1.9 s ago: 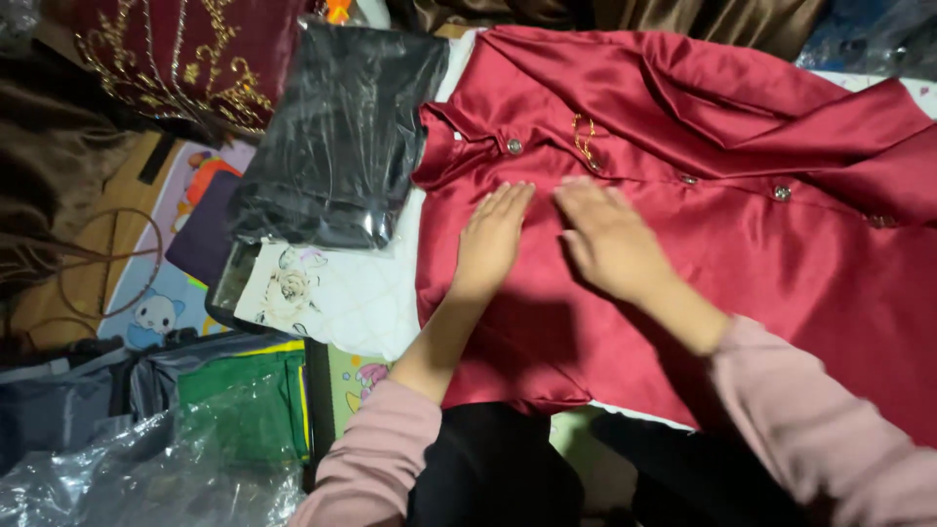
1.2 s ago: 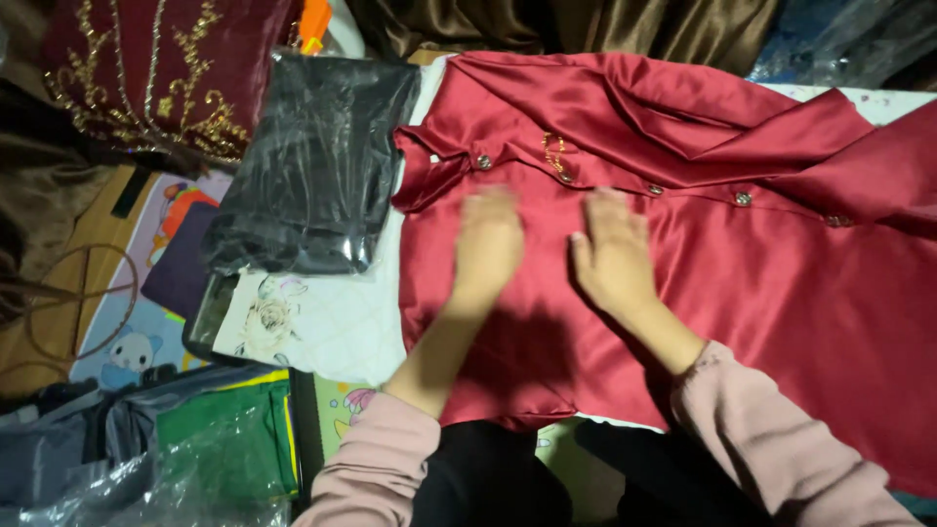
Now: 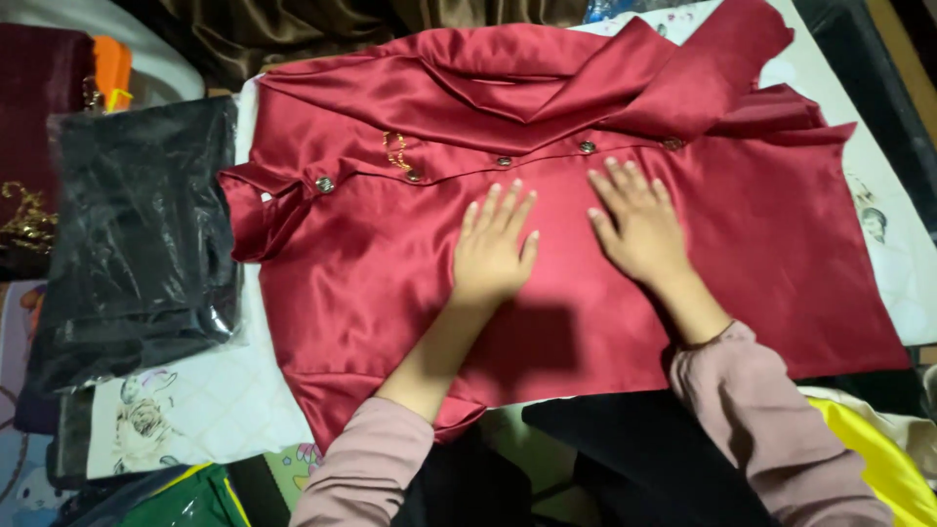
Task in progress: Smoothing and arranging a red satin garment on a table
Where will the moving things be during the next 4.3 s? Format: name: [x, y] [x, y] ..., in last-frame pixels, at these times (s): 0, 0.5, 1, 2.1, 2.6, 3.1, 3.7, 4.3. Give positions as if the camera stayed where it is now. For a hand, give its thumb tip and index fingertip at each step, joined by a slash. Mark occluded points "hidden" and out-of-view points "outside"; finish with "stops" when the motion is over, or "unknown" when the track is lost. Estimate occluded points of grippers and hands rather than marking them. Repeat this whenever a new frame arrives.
red satin shirt: [527, 205] [523, 210] [516, 205] [518, 206] [535, 188] [527, 188] [520, 181] [543, 191]
left hand: [535, 237]/[533, 193] [553, 254]/[560, 205] [551, 285]/[544, 230] [634, 289]/[639, 248] [493, 266]/[480, 220] [454, 247]/[453, 213] [357, 230]/[325, 204] [479, 283]/[468, 242]
right hand: [593, 214]/[591, 172] [672, 214]/[693, 176] [726, 261]/[742, 217] [786, 242]/[814, 209] [581, 240]/[574, 196] [461, 257]/[456, 205] [489, 226]/[490, 182] [578, 266]/[575, 217]

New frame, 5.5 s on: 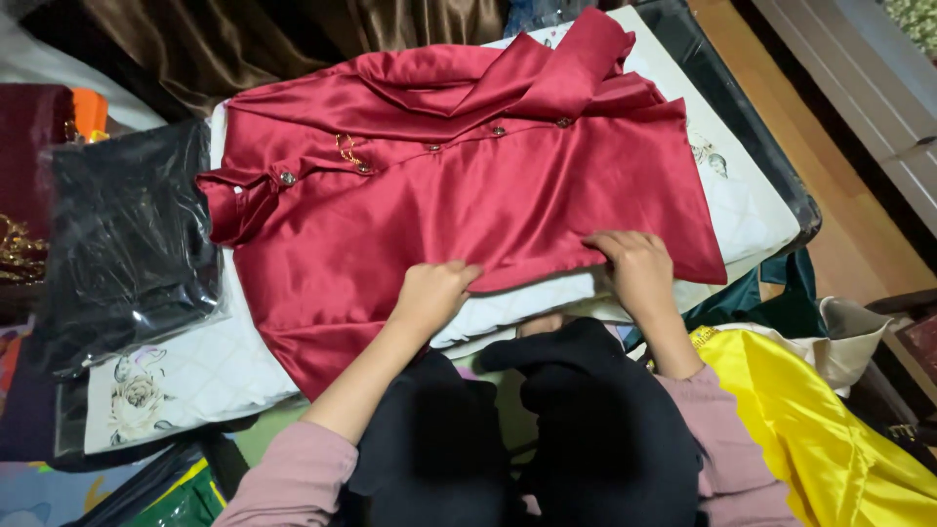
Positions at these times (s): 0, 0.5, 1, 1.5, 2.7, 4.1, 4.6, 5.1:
red satin shirt: [454, 183] [450, 191] [445, 204] [450, 193] [441, 145] [426, 124] [438, 127] [425, 122]
left hand: [464, 293]/[474, 275] [447, 313]/[492, 287] [428, 233]/[447, 209] [449, 225]/[461, 210] [384, 235]/[363, 216] [259, 109]/[248, 76] [288, 213]/[226, 176] [283, 105]/[269, 74]
right hand: [608, 264]/[585, 242] [691, 253]/[674, 239] [650, 165]/[638, 150] [612, 202]/[648, 169] [443, 215]/[426, 191] [405, 182]/[386, 119] [404, 236]/[390, 212] [409, 225]/[402, 223]

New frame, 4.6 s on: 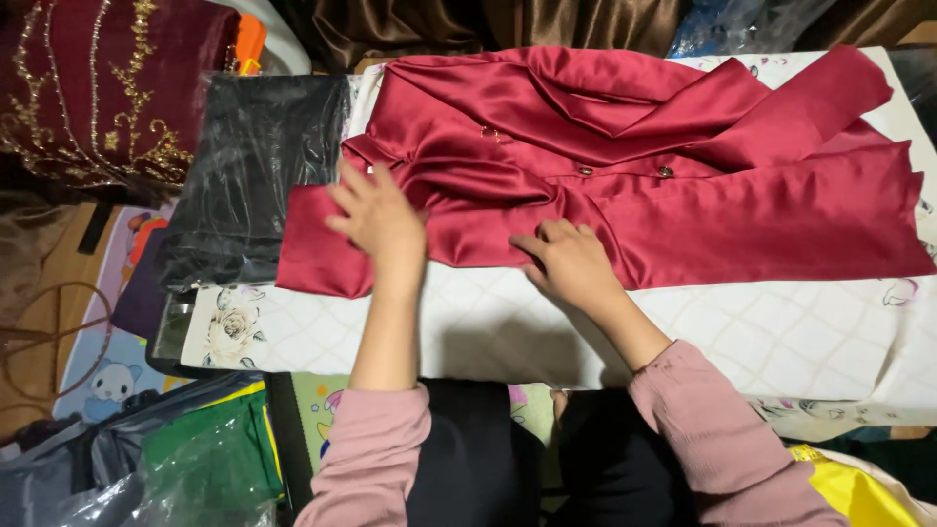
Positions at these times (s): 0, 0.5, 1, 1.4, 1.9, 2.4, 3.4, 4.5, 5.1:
red satin shirt: [600, 173] [602, 178] [627, 180] [625, 186] [610, 188] [603, 187] [586, 184] [606, 196] [603, 197]
left hand: [422, 214]/[381, 166] [470, 130]/[470, 97] [483, 144]/[542, 57] [449, 202]/[424, 196] [413, 211]/[388, 192] [393, 198]/[397, 204] [393, 267]/[384, 263] [533, 290]/[571, 266] [505, 270]/[565, 243]
right hand: [526, 272]/[519, 243] [539, 269]/[532, 263] [533, 299]/[518, 274] [541, 254]/[562, 216] [553, 237]/[572, 211] [580, 225]/[576, 217] [561, 245]/[558, 214] [648, 306]/[620, 250] [763, 284]/[714, 235]

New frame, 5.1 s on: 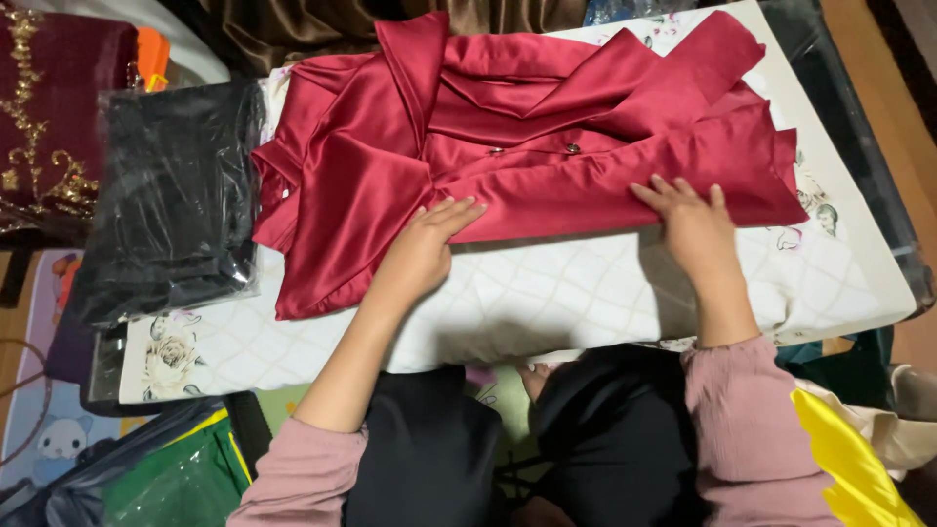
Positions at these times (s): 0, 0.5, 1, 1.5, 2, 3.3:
red satin shirt: [520, 158] [525, 184] [530, 186] [544, 171] [539, 173] [541, 179]
left hand: [434, 243]/[487, 209] [478, 308]/[490, 265] [475, 231]/[464, 221] [536, 194]/[522, 149] [509, 264]/[569, 246] [587, 282]/[603, 251]
right hand: [678, 225]/[629, 184] [645, 301]/[643, 233] [679, 211]/[686, 195] [720, 189]/[727, 180] [676, 227]/[727, 164] [728, 115]/[731, 130]

